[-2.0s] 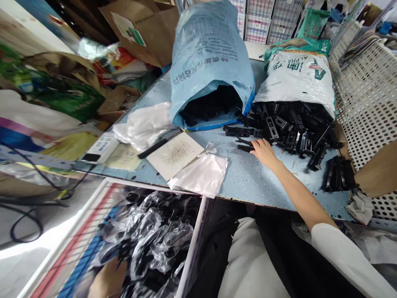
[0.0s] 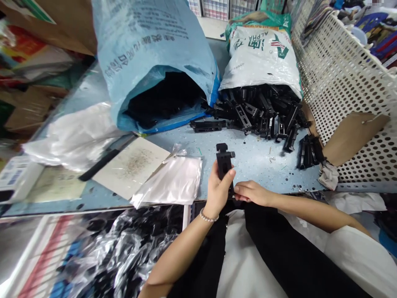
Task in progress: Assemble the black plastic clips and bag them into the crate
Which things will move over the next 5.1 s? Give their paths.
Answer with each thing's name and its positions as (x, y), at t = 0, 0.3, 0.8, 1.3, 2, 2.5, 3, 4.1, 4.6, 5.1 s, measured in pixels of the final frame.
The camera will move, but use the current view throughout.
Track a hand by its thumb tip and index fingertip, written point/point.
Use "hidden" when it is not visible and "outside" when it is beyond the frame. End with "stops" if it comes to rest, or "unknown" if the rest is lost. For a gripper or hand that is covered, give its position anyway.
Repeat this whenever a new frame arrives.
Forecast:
black plastic clip: (225, 169) (229, 172) (228, 167) (240, 169) stops
black plastic clip: (290, 139) (290, 139) (290, 139) (299, 138) (248, 176) (224, 162) (231, 173) hidden (230, 173) (230, 173)
black plastic clip: hidden hidden hidden hidden hidden hidden (273, 123) (226, 168) (217, 174) (222, 176)
left hand: (236, 168)/(229, 163) (232, 162)/(231, 160) (235, 165)/(231, 163) (235, 162)/(224, 154) (253, 168)/(244, 156) (227, 157)/(225, 149) (223, 166)/(215, 154) (231, 162)/(231, 159) (211, 167)/(205, 163) (220, 169)/(210, 156)
right hand: (233, 186)/(238, 199) (233, 200)/(239, 195) (234, 190)/(242, 193) (291, 139)/(295, 137) (252, 160)/(255, 160) (236, 180)/(239, 186) (261, 128)/(269, 125) (235, 175)/(238, 179) (233, 146)/(232, 146) (249, 138)/(246, 132)

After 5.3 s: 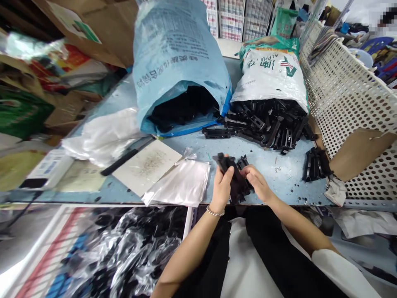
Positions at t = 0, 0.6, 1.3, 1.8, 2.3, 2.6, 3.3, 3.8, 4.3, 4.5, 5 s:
black plastic clip: (228, 172) (233, 177) (236, 177) (236, 177) (231, 194) (232, 183) (230, 175) (217, 182) (232, 181) stops
black plastic clip: hidden hidden hidden hidden hidden hidden hidden hidden hidden (260, 126) (245, 155)
left hand: (231, 167)/(226, 156) (234, 176)/(231, 166) (238, 177)/(234, 166) (237, 177)/(233, 165) (233, 171)/(239, 175) (235, 175)/(233, 167) (232, 173)/(227, 164) (214, 167)/(214, 164) (229, 170)/(221, 159) (230, 171)/(223, 159) (238, 164)/(240, 151)
right hand: (248, 173)/(242, 173) (241, 172)/(240, 174) (239, 176)/(247, 179) (244, 165)/(243, 181) (241, 181)/(243, 179) (238, 170)/(244, 179) (236, 163)/(236, 177) (225, 200)/(233, 204) (259, 173)/(261, 171) (259, 132)/(263, 121) (257, 156)/(249, 163)

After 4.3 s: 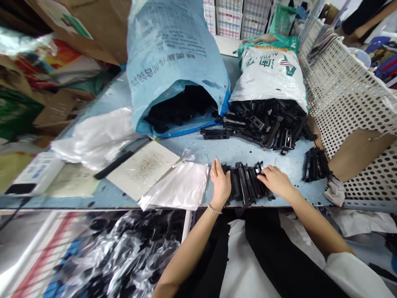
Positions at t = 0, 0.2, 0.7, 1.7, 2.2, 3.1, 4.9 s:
black plastic clip: hidden (260, 127) (245, 158) (236, 181) (228, 186) (196, 185) hidden
left hand: (228, 172)/(220, 160) (229, 173)/(222, 161) (238, 167)/(240, 153) (238, 184)/(229, 168) (227, 177)/(226, 170) unknown
right hand: (259, 175)/(261, 172) (259, 133)/(263, 122) (257, 158)/(249, 166) (243, 168)/(245, 185) (236, 172)/(239, 179) (204, 208)/(204, 194) (231, 191)/(230, 177)

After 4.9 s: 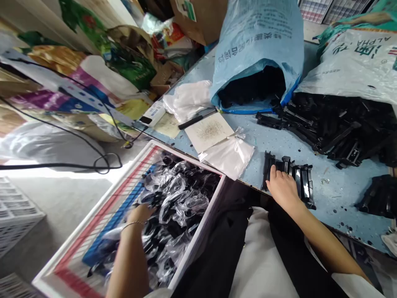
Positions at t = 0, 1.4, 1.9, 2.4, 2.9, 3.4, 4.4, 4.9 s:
black plastic clip: (285, 168) (285, 168) (285, 168) (275, 177) (270, 155) (258, 151) (246, 160) hidden
black plastic clip: (269, 171) (251, 165) (213, 197) hidden hidden hidden hidden hidden
small clear plastic bag: hidden (249, 160) (214, 187) hidden hidden hidden hidden hidden
right hand: (269, 180)/(272, 167) (252, 175)/(252, 177) (229, 189)/(221, 192) (287, 165)/(277, 165) (274, 166)/(270, 169) (257, 163)/(257, 166) (244, 188)/(241, 183) (301, 185)/(303, 181)

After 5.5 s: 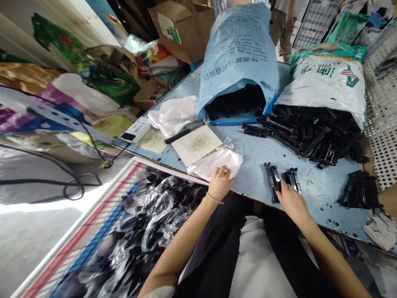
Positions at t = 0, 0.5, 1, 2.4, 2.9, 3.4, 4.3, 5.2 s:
black plastic clip: (293, 181) (293, 181) (293, 181) (280, 178) (277, 180) (238, 177) (252, 177) hidden
black plastic clip: (273, 182) (248, 173) (246, 176) hidden hidden hidden hidden hidden
left hand: (229, 175)/(228, 175) (227, 169)/(224, 168) (223, 166)/(221, 168) unknown
right hand: (280, 191)/(281, 182) (254, 185)/(252, 187) (249, 186)/(244, 185) (282, 184)/(278, 180) (282, 187)/(284, 181) (243, 187)/(237, 189) (252, 187)/(245, 186) (246, 191)/(241, 182)

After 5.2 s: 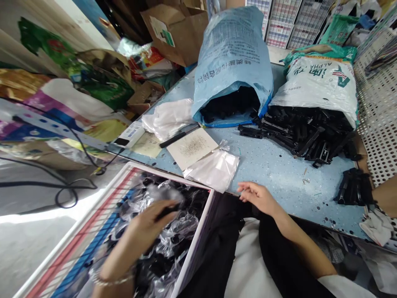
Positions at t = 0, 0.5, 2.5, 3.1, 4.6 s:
black plastic clip: (251, 132) (248, 132) (261, 173) (255, 178) (259, 179)
right hand: (242, 193)/(237, 184) (253, 138)/(251, 131) (266, 192)/(262, 203) (277, 165)/(270, 163) (291, 154)/(293, 156)

